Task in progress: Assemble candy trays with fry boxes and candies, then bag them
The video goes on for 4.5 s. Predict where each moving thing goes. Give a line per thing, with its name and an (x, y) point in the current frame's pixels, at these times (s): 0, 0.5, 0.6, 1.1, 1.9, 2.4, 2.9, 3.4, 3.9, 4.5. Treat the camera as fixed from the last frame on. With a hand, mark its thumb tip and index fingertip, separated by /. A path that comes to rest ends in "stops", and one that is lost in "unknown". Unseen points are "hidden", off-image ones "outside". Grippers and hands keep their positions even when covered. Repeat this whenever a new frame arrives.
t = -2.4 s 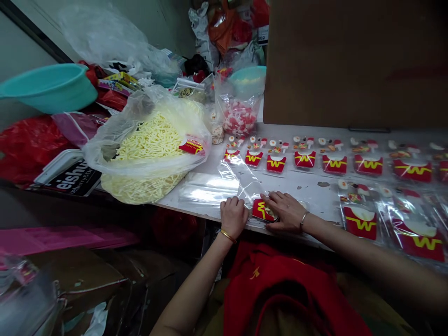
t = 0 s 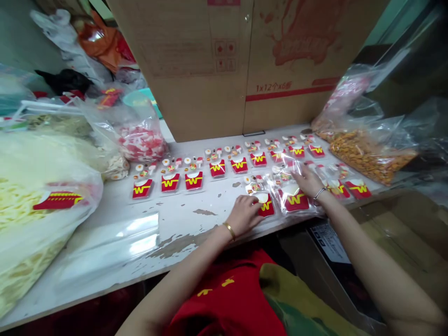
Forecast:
candy tray with red fry box: (260, 197) (239, 211) (231, 217) (218, 222) (214, 233) (216, 227) (220, 225) (220, 222) (197, 239) (232, 235)
clear plastic sleeve bag: hidden hidden hidden (112, 254) (144, 234) (146, 237) (172, 245) (203, 232) (188, 246) (227, 242)
left hand: (264, 217)/(263, 208) (223, 237)/(228, 228) (197, 236)/(198, 224) (148, 236)/(149, 239) (186, 244)/(187, 228) (181, 250)/(182, 256) (197, 237)/(198, 233) (195, 237)/(202, 224) (213, 218)/(212, 220) (231, 172)/(229, 175)
right hand: (291, 170)/(291, 170) (255, 211)/(244, 191) (243, 234)/(222, 207) (208, 248)/(192, 218) (203, 262)/(189, 228) (199, 250)/(192, 220) (207, 246)/(201, 220) (228, 226)/(240, 202) (218, 231)/(221, 218) (241, 206)/(245, 196)

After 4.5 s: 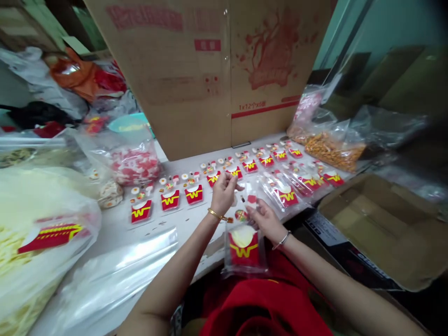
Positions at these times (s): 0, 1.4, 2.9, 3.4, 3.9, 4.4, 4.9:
candy tray with red fry box: hidden (263, 187) (263, 187) (263, 187) (263, 187) (262, 192) (245, 214)
candy tray with red fry box: (330, 175) (330, 175) (330, 175) (330, 175) (330, 175) (330, 175) (306, 180)
stack of bagged candy trays: (281, 194) (309, 171) (359, 186) (358, 189) (357, 191) stops
left hand: (236, 176)/(234, 179) (310, 154)/(280, 161) (378, 171)/(383, 161) (375, 167)/(390, 157) (301, 184)/(310, 175) (281, 206)/(281, 198) (258, 233)/(262, 229)
right hand: (250, 203)/(249, 196) (307, 149)/(300, 158) unknown

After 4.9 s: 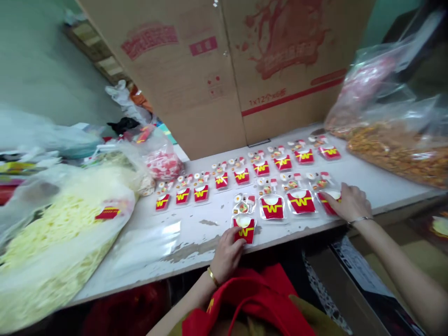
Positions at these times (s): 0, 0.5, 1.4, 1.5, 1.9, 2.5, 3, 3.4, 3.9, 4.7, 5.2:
candy tray with red fry box: (244, 220) (236, 230) (229, 236) (227, 239) (226, 238) (224, 234) (223, 236) (217, 238) (209, 254) (381, 185) hidden
candy tray with red fry box: (271, 201) (271, 201) (271, 201) (271, 201) (271, 201) (271, 201) (271, 201) (271, 201) (271, 201) (266, 199) (243, 226)
clear plastic sleeve bag: hidden (137, 252) (163, 244) (168, 238) (164, 236) (162, 243) (195, 248) (200, 244) (192, 259) (375, 181) hidden
left hand: (241, 247)/(248, 243) (172, 239)/(171, 237) (187, 236)/(188, 240) (190, 236)/(191, 239) (192, 243)/(195, 231) (194, 253)/(194, 257) (198, 249)/(201, 236) (202, 237)/(203, 238) (211, 212)/(209, 215) (264, 222)/(265, 216) (222, 248)/(224, 238)
right hand: (323, 193)/(339, 185) (240, 252)/(215, 228) (216, 254)/(201, 227) (215, 256)/(199, 229) (213, 258)/(200, 231) (205, 252)/(200, 224) (214, 250)/(214, 216) (224, 229)/(228, 218) (213, 218)/(218, 218) (371, 155)/(371, 162) (280, 215)/(273, 188)

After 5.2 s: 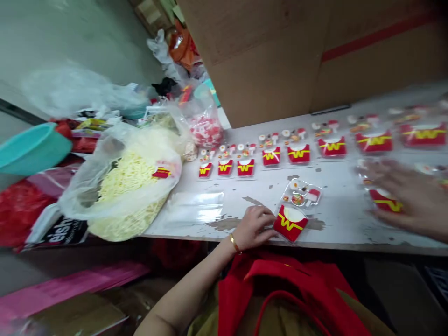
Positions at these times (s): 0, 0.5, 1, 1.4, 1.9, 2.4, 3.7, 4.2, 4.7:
candy tray with red fry box: (295, 211) (278, 216) (274, 219) (269, 220) (271, 216) (277, 215) outside hidden hidden
clear plastic sleeve bag: hidden (192, 210) (211, 207) (225, 200) (228, 210) (262, 219) outside hidden hidden
left hand: (275, 232)/(276, 221) (215, 203)/(216, 206) (249, 215)/(249, 216) (245, 218)/(251, 205) (251, 230)/(250, 234) (254, 219)/(258, 210) (297, 173)/(295, 162) (230, 199)/(231, 202) (233, 207)/(231, 209)
right hand: (368, 214)/(363, 174) (279, 237)/(260, 204) (270, 238)/(253, 203) (264, 237)/(255, 205) (257, 229)/(257, 199) (289, 222)/(312, 195) outside unknown

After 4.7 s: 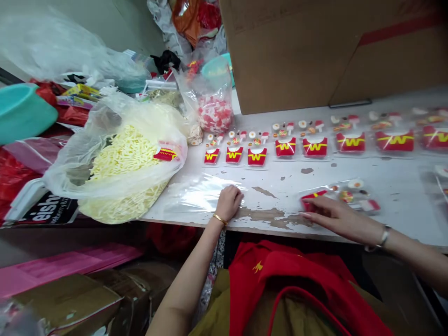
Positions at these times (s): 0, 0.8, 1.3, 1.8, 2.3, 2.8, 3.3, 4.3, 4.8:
candy tray with red fry box: hidden (308, 209) (296, 218) (291, 218) (292, 213) (303, 212) (286, 217) outside outside
candy tray with red fry box: outside outside outside outside outside outside outside outside (389, 205)
clear plastic sleeve bag: (210, 193) (227, 196) (229, 193) (244, 182) (238, 197) (283, 214) (283, 221) outside outside
left hand: (243, 196)/(241, 198) (260, 205)/(256, 203) (269, 207)/(269, 208) (260, 209)/(264, 199) (274, 225)/(272, 229) (278, 217)/(282, 203) (312, 205)/(307, 203) (319, 180)/(316, 178) (284, 194)/(288, 192)

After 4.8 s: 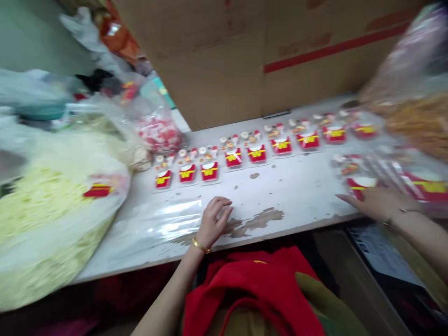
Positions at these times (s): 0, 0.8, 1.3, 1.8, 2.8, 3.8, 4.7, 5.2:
candy tray with red fry box: (311, 195) (244, 217) (244, 225) (246, 227) (241, 224) (252, 213) (279, 209) (350, 182)
clear plastic sleeve bag: hidden (165, 224) (170, 225) (174, 222) (184, 218) (228, 226) (278, 209) (351, 179)
left hand: (229, 209)/(232, 206) (197, 219)/(198, 221) (208, 220)/(208, 225) (208, 221)/(210, 224) (207, 232)/(205, 237) (232, 226)/(231, 219) (274, 161)/(271, 167) (267, 167)/(263, 161)

